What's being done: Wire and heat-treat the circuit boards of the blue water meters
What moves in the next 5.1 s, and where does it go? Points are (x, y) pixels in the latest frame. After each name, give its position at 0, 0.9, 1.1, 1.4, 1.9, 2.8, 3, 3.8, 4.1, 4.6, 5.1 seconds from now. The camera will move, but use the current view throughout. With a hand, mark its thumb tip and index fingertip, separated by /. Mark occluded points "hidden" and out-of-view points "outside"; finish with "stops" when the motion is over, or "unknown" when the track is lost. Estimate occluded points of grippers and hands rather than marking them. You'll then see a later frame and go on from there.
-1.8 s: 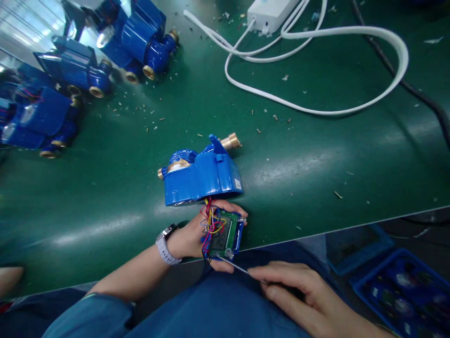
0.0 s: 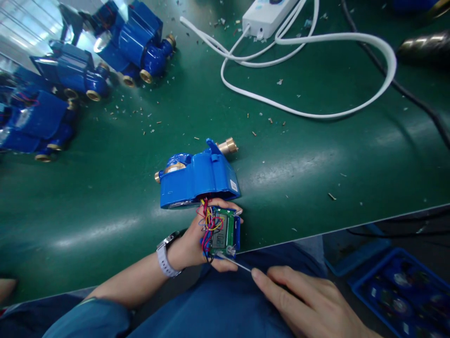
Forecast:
green circuit board with LCD in blue tray: (222, 232) (226, 235) (226, 235) (222, 233) (229, 235) (227, 236) (225, 233) (228, 239) (228, 242) (228, 246) (227, 246)
screwdriver with dark green handle: (250, 270) (262, 266) (257, 264) (252, 265) (253, 264) (255, 270) (252, 269) (258, 274) (258, 275) (251, 274) (244, 274)
left hand: (234, 280)/(230, 210) (232, 285)/(234, 212) (233, 284)/(237, 214) (227, 286)/(226, 210) (238, 291)/(232, 212) (235, 287)/(237, 214) (234, 286)/(234, 211) (230, 297)/(240, 217) (224, 302)/(240, 218) (228, 301)/(241, 225) (225, 307)/(244, 228)
right hand: (287, 297)/(251, 275) (299, 273)/(264, 274) (305, 270)/(264, 270) (285, 280)/(255, 269) (281, 279)/(253, 268) (291, 289)/(258, 275) (285, 286)/(253, 271) (295, 288)/(259, 281) (281, 285)/(252, 277) (281, 281)/(248, 280) (275, 287)/(244, 276)

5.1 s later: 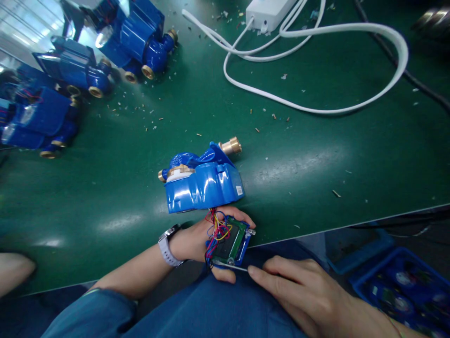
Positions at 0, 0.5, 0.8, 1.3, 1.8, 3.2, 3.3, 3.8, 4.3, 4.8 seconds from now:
green circuit board with LCD in blue tray: (230, 242) (231, 238) (233, 234) (237, 238) (239, 235) (242, 238) (242, 238) (242, 231) (243, 230) (242, 227)
screwdriver with dark green handle: (247, 269) (247, 271) (251, 266) hidden hidden hidden hidden hidden hidden (255, 266)
left hand: (228, 302)/(246, 224) (229, 298)/(240, 213) (225, 296)/(249, 203) (235, 298)/(258, 218) (241, 296)/(251, 210) (239, 291)/(263, 215) (239, 292)/(262, 214) (245, 282)/(257, 210) (248, 290)/(248, 207) (250, 273)/(242, 203)
right hand: (277, 283)/(247, 272) (273, 290)/(244, 274) (278, 282)/(248, 270) (264, 281)/(224, 260) (266, 279)/(232, 254) (269, 275)/(230, 261) (269, 277)/(231, 260) (270, 277)/(234, 254) (267, 278)/(233, 253) (260, 281)/(231, 248)

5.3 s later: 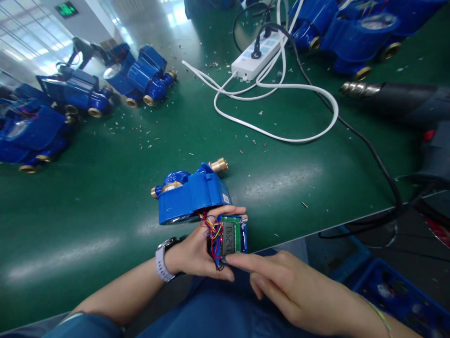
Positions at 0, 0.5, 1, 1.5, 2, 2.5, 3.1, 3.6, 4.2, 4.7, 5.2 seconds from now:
green circuit board with LCD in blue tray: (230, 237) (229, 228) (227, 224) (225, 227) (226, 230) (225, 228) (225, 230) (225, 234) (225, 235) stops
screwdriver with dark green handle: hidden hidden hidden (251, 266) (255, 259) (253, 258) (254, 254) (250, 262) (236, 256) (250, 253) (236, 261)
left hand: (234, 290)/(236, 210) (241, 271)/(231, 210) (243, 265)/(227, 205) (237, 272)/(226, 206) (237, 271)/(227, 209) (236, 270)/(229, 209) (237, 268)/(230, 210) (232, 271)/(229, 213) (233, 275)/(231, 215) (230, 275)/(229, 214) (227, 281)/(227, 216)
right hand: (256, 279)/(224, 260) (250, 269)/(225, 246) (242, 262)/(223, 237) (259, 272)/(235, 241) (266, 264)/(240, 252) (267, 265)/(233, 253) (269, 260)/(243, 254) (263, 272)/(239, 266) (273, 261)/(243, 263) (264, 255)/(256, 260) (253, 267)/(236, 269)

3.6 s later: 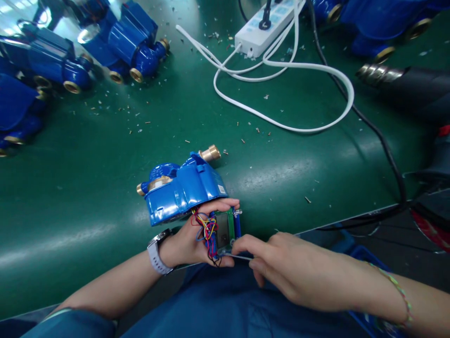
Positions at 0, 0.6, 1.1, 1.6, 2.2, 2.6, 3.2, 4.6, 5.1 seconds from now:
green circuit board with LCD in blue tray: (225, 231) (225, 232) (223, 231) (223, 234) (223, 234) (222, 225) (224, 222) (243, 208) (243, 204)
blue water meter with brass fittings: (183, 189) (183, 189) (183, 189) (183, 189) (183, 189) (183, 189) (171, 189) (174, 202) (170, 198)
screwdriver with dark green handle: (250, 258) (235, 253) (250, 251) (236, 258) (237, 260) (238, 262) hidden (282, 231) (281, 256)
left hand: (232, 269)/(230, 209) (232, 273)/(232, 212) (229, 273)/(230, 210) (226, 280)/(228, 212) (228, 285)/(227, 211) (234, 275)/(221, 205) (242, 263)/(220, 199) (262, 233)/(232, 187) (259, 237)/(227, 181)
right hand: (263, 269)/(239, 263) (274, 259)/(243, 260) (266, 253)/(257, 258) (254, 265)/(236, 267) (247, 270)/(212, 252) (241, 268)/(216, 242) (242, 255)/(225, 229) (271, 228)/(260, 218) (256, 215)/(256, 195)

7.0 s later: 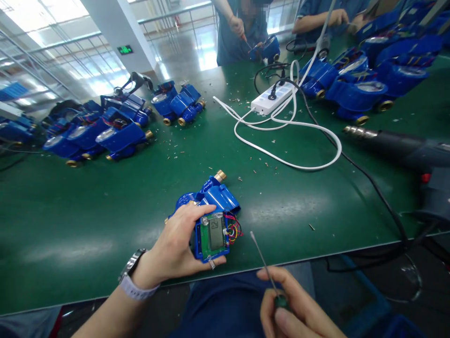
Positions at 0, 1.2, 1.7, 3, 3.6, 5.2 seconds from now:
green circuit board with LCD in blue tray: (212, 236) (213, 234) (223, 236) (218, 237) (216, 233) (234, 213)
blue water meter with brass fittings: (207, 202) (204, 203) (204, 203) (204, 203) (204, 203) (224, 190)
screwdriver with dark green handle: (272, 281) (258, 218) (293, 177) stops
left hand: (221, 254)/(214, 209) (225, 255)/(219, 206) (235, 253)/(231, 209) (230, 262)/(228, 211) (227, 266)/(223, 206) (246, 231)/(235, 189)
right hand: (268, 311)/(252, 282) (269, 220)/(245, 218) (225, 215)/(248, 217) (227, 223)/(246, 216) (249, 194)/(264, 206) unknown

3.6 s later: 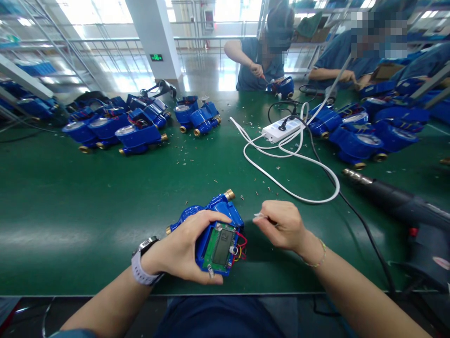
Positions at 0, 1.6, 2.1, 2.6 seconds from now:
green circuit board with LCD in blue tray: (218, 249) (237, 232) (236, 227) (235, 227)
blue water meter with brass fittings: (210, 217) (230, 208) stops
left hand: (223, 284)/(229, 223) (244, 252)/(242, 209) (245, 251)/(239, 204) (245, 253)/(238, 203)

